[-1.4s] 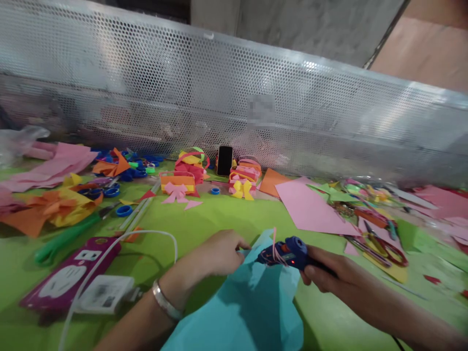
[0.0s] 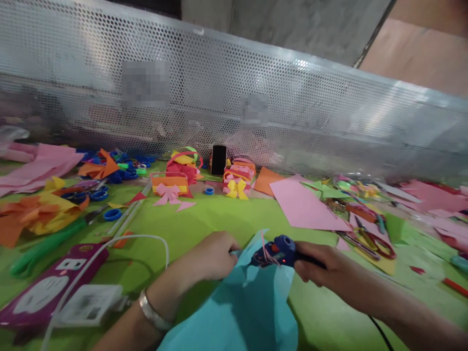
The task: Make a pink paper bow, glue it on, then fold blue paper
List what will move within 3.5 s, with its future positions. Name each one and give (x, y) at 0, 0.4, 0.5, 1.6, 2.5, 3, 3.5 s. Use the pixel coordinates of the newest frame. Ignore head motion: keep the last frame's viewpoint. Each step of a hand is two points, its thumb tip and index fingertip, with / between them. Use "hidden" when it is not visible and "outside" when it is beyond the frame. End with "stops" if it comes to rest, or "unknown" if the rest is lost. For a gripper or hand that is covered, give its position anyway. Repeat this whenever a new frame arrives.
dark blue hot glue gun: (279, 253) (285, 243) (297, 241) (342, 270) (308, 259) (295, 242) (300, 255)
light blue paper sheet: (240, 302) (240, 301) (243, 302) (253, 305) (257, 303) (263, 303) (267, 307)
left hand: (238, 263)/(237, 277) (238, 263)/(238, 276) (240, 259)/(242, 274) (259, 261)/(261, 269) (259, 264)/(258, 239) (255, 264)/(257, 245) (259, 277)/(257, 246)
right hand: (291, 255)/(296, 266) (296, 253)/(293, 260) (307, 254)/(305, 262) (343, 299)/(322, 289) (319, 276)/(320, 279) (303, 255)/(306, 254) (306, 265)/(310, 267)

